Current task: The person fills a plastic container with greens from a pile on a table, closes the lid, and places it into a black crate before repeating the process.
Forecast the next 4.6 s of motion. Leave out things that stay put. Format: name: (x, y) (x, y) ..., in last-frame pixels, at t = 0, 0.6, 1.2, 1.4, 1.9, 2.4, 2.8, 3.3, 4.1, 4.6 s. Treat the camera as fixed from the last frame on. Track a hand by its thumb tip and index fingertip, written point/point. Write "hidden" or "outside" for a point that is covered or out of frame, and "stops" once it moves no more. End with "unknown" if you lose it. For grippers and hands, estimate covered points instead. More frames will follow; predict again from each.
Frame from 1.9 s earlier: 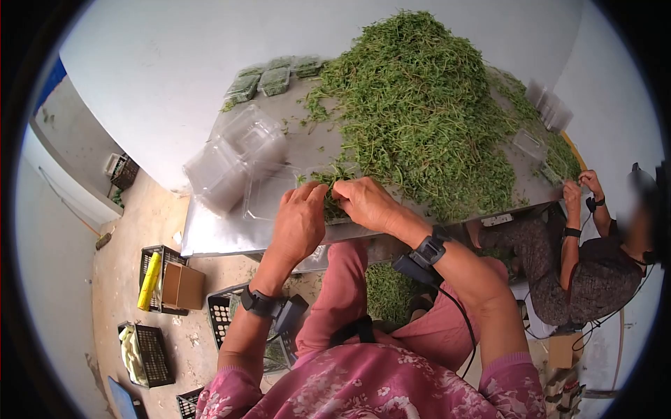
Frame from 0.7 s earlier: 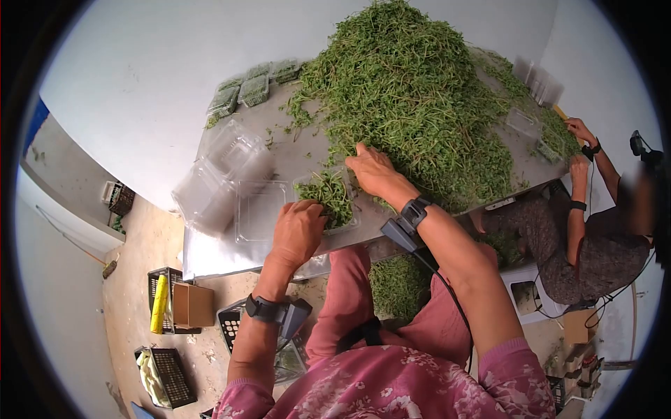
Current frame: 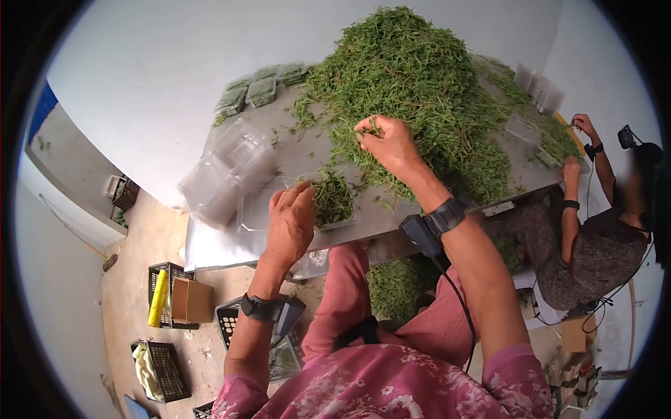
small bunch of green sprigs: (370, 129) (326, 183) hidden hidden hidden hidden hidden hidden hidden hidden
left hand: (310, 206)/(313, 190) (304, 209)/(307, 196) (305, 205)/(307, 192) (307, 198)/(308, 187) (302, 190)/(298, 175) (328, 203)/(325, 198) (328, 204)/(324, 200) (344, 231)/(330, 211) (328, 239)/(316, 206) (338, 230)/(323, 193)
right hand: (357, 135)/(355, 130) (333, 191)/(333, 180) (334, 190)/(327, 174) (337, 190)/(333, 180) (344, 185)/(333, 186) (371, 156)/(366, 155) (394, 153)/(397, 155) (389, 177)/(390, 174) (331, 170)/(337, 176) (336, 171)/(335, 171)

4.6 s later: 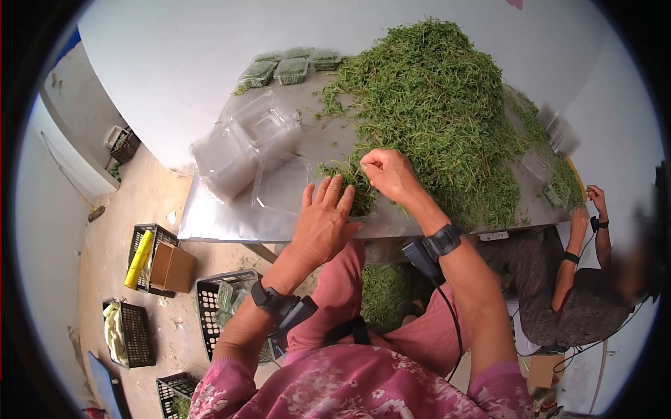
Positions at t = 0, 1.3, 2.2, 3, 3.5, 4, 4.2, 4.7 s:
small bunch of green sprigs: (360, 167) (352, 161) (351, 179) hidden hidden hidden hidden hidden
left hand: (356, 226)/(349, 186) (362, 232)/(355, 193) (355, 228)/(355, 191) (329, 189)/(323, 168) (338, 196)/(334, 173) (334, 208)/(336, 185) (334, 205)/(336, 181) (327, 198)/(330, 175)
right hand: (364, 166)/(363, 167) (363, 163)/(364, 163) (356, 178)/(357, 178) (357, 188)/(357, 183) (356, 189)/(357, 184) (354, 190)/(357, 188) (357, 186)/(357, 181) (356, 192)/(355, 190)

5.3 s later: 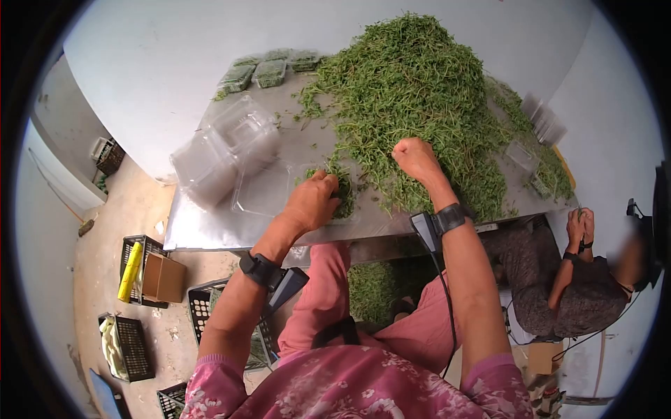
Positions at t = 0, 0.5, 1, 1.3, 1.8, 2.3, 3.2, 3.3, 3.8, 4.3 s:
small bunch of green sprigs: hidden hidden (391, 143) (402, 143) (397, 137) (342, 178) hidden hidden hidden hidden
left hand: (336, 203)/(331, 191) (337, 203)/(330, 189) (339, 203)/(331, 189) (338, 203)/(332, 189) (330, 192)/(328, 186) (311, 188)/(310, 180) (336, 212)/(341, 195) (336, 212)/(341, 194) (344, 201)/(347, 182) (342, 213)/(346, 198)
right hand: (393, 153)/(397, 157) (365, 159)/(380, 148) (395, 149)/(397, 154) (403, 143)/(406, 148) (394, 135)/(397, 141) (347, 186)/(352, 185) (347, 182)/(345, 182) (349, 180)/(347, 182) (385, 152)/(382, 154) (376, 160)/(382, 148)

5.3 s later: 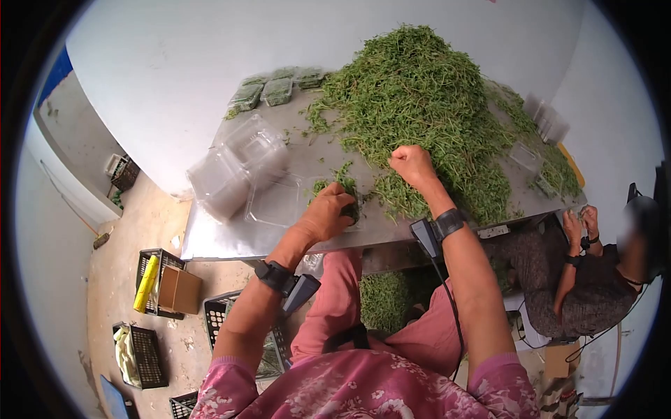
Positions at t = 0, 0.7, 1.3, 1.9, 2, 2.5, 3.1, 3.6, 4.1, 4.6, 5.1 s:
small bunch of green sprigs: (391, 157) (331, 173) (330, 186) hidden hidden hidden hidden hidden hidden hidden hidden
left hand: (347, 220)/(354, 203) (327, 179)/(324, 172) (321, 185)/(310, 174) (324, 199)/(324, 192) (323, 197)/(325, 190) (323, 200)/(312, 184) (339, 218)/(327, 196) stops
right hand: (393, 160)/(393, 162) (340, 184)/(343, 183) (340, 188)/(346, 187) (345, 196)/(338, 182) (346, 197)/(339, 183) (349, 175)/(348, 168) (351, 190)/(338, 178) (349, 196)/(336, 186) (351, 198)/(337, 191) (350, 196)/(334, 184) (348, 196)/(327, 183)

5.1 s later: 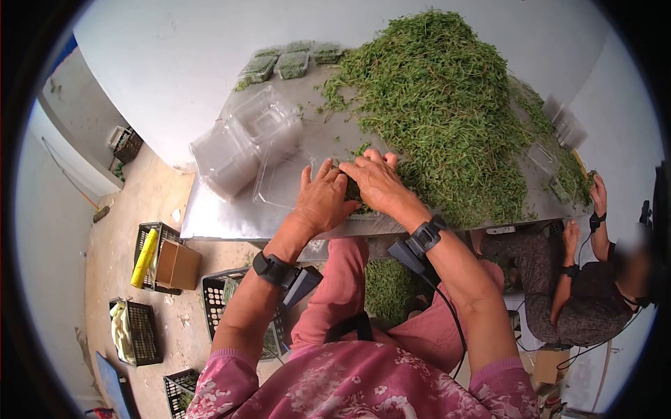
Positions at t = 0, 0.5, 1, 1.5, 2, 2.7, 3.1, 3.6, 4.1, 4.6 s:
left hand: (355, 207)/(342, 176) (355, 206)/(341, 181) (355, 207)/(341, 182) (346, 232)/(341, 201) (343, 230)/(344, 209) (342, 229)/(346, 200) (337, 221)/(338, 201) (342, 221)/(340, 185) (343, 222)/(340, 181) (348, 242)/(353, 217)
right hand: (366, 180)/(344, 164) (366, 180)/(348, 170) (377, 172)/(373, 164) (364, 187)/(363, 173) (363, 189)/(361, 176) (365, 190)/(363, 176) (365, 191)/(362, 177) (367, 191)/(364, 177) (362, 190)/(361, 178) (372, 180)/(369, 173)

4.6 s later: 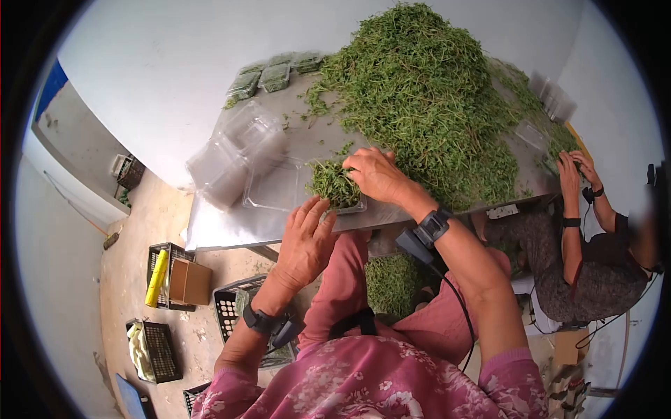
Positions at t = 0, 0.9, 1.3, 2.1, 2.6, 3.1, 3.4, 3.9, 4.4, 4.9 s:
clear plastic clamshell container: (333, 186) (329, 186) (334, 184) (325, 207) (336, 273) (342, 309) (337, 310) (337, 320) stops
left hand: (333, 236)/(333, 211) (296, 205)/(280, 189) (332, 224)/(321, 191) (317, 249)/(302, 224) (303, 267)/(308, 259) (325, 290)/(322, 290) (320, 291)/(313, 283) (324, 289)/(320, 294) (315, 292)/(317, 302) (314, 294)/(317, 301)
right hand: (353, 175)/(350, 169) (354, 167)/(361, 158) (351, 158)/(358, 169) (345, 198)/(349, 196) (348, 262)/(345, 250) (348, 298)/(341, 287) (346, 299)/(339, 288) (343, 308)/(337, 299) (341, 308)/(339, 298) (341, 296)/(342, 293)

